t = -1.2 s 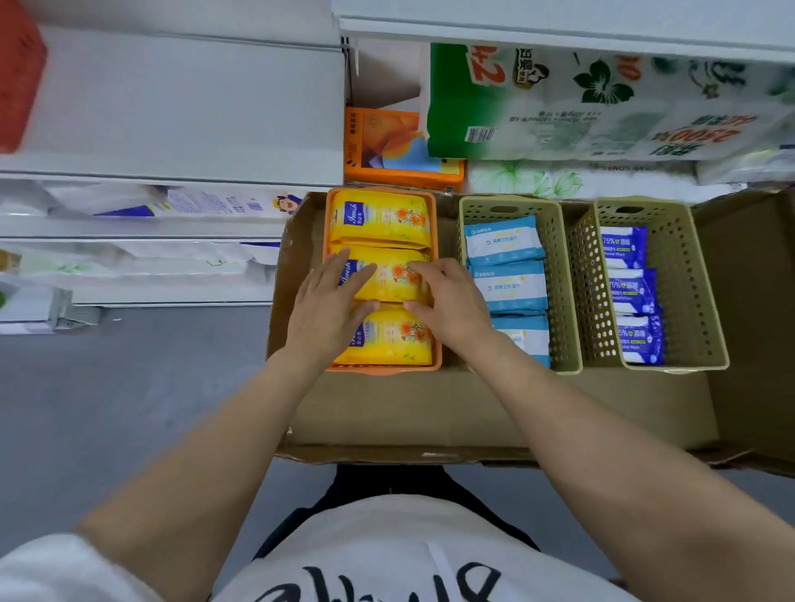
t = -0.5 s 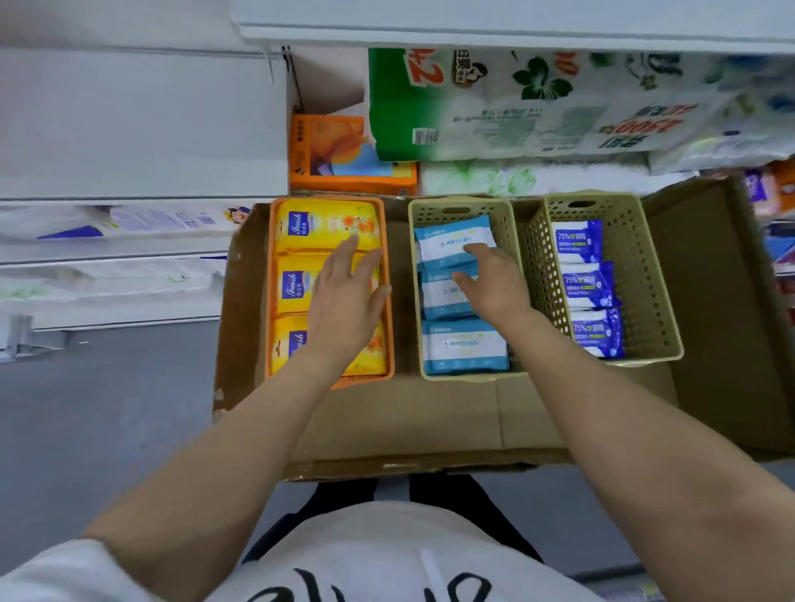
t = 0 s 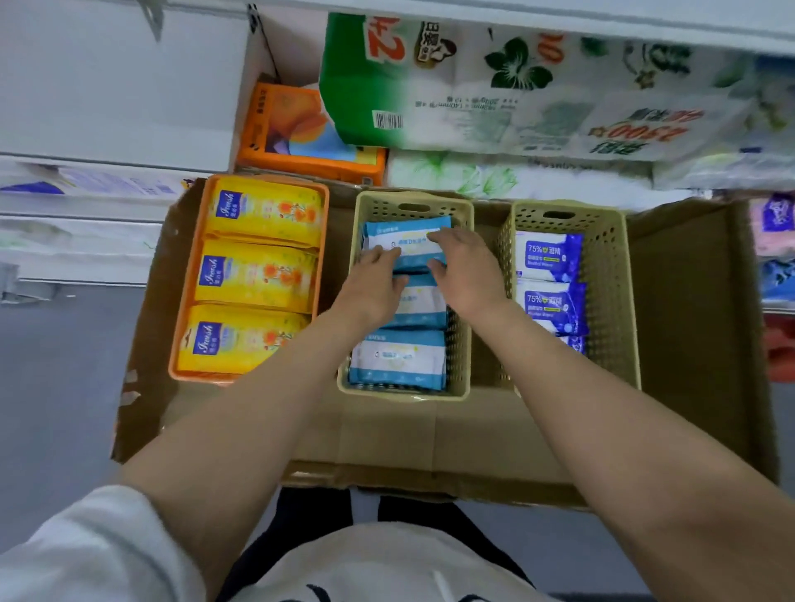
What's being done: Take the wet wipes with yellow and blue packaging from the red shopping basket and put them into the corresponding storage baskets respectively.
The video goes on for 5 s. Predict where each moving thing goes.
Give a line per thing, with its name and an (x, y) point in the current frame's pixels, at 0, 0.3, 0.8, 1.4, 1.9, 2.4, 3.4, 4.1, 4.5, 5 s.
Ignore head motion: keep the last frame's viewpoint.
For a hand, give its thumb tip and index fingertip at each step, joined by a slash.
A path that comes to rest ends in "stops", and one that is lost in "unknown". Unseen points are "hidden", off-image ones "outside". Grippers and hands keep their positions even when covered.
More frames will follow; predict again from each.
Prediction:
left hand: (402, 274)/(394, 242) (402, 274)/(397, 244) (396, 261)/(399, 241) (398, 272)/(392, 247) (395, 321)/(395, 290) (391, 321)/(393, 290) (386, 321)/(401, 281) (381, 288)/(391, 261) (382, 290)/(388, 265) (396, 282)/(398, 252)
right hand: (432, 256)/(433, 229) (437, 255)/(431, 234) (430, 259)/(434, 234) (422, 262)/(434, 236) (409, 321)/(418, 284) (415, 321)/(420, 283) (422, 311)/(428, 301) (433, 285)/(433, 253) (434, 284)/(433, 257) (433, 269)/(437, 243)

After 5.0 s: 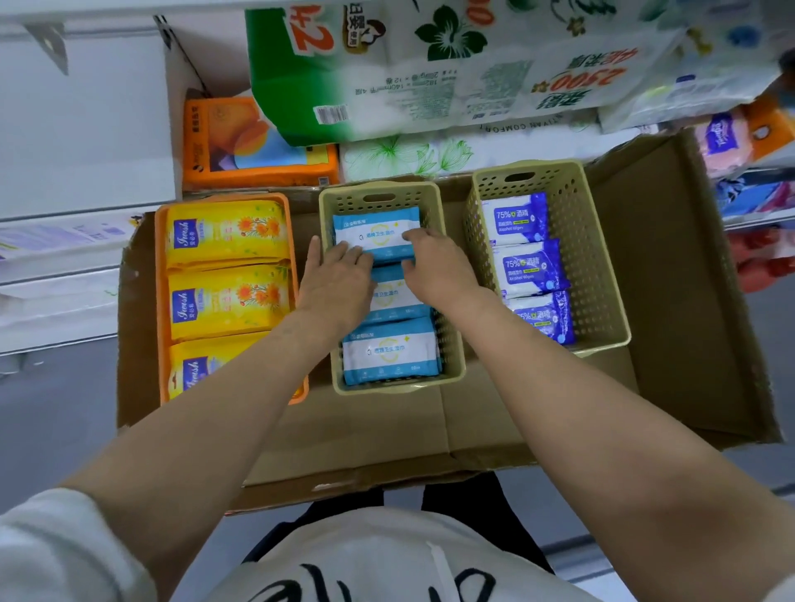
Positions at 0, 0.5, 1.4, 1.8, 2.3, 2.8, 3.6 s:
left hand: (374, 276)/(368, 246) (529, 277)/(522, 245) (514, 273)/(515, 244) (516, 319)/(517, 281) (516, 322)/(515, 281) (508, 301)/(511, 252) (515, 303)/(518, 257)
right hand: (407, 256)/(405, 228) (544, 260)/(537, 243) (542, 263)/(527, 233) (549, 295)/(536, 280) (549, 294)/(534, 275) (536, 273)/(525, 240) (544, 280)/(532, 256)

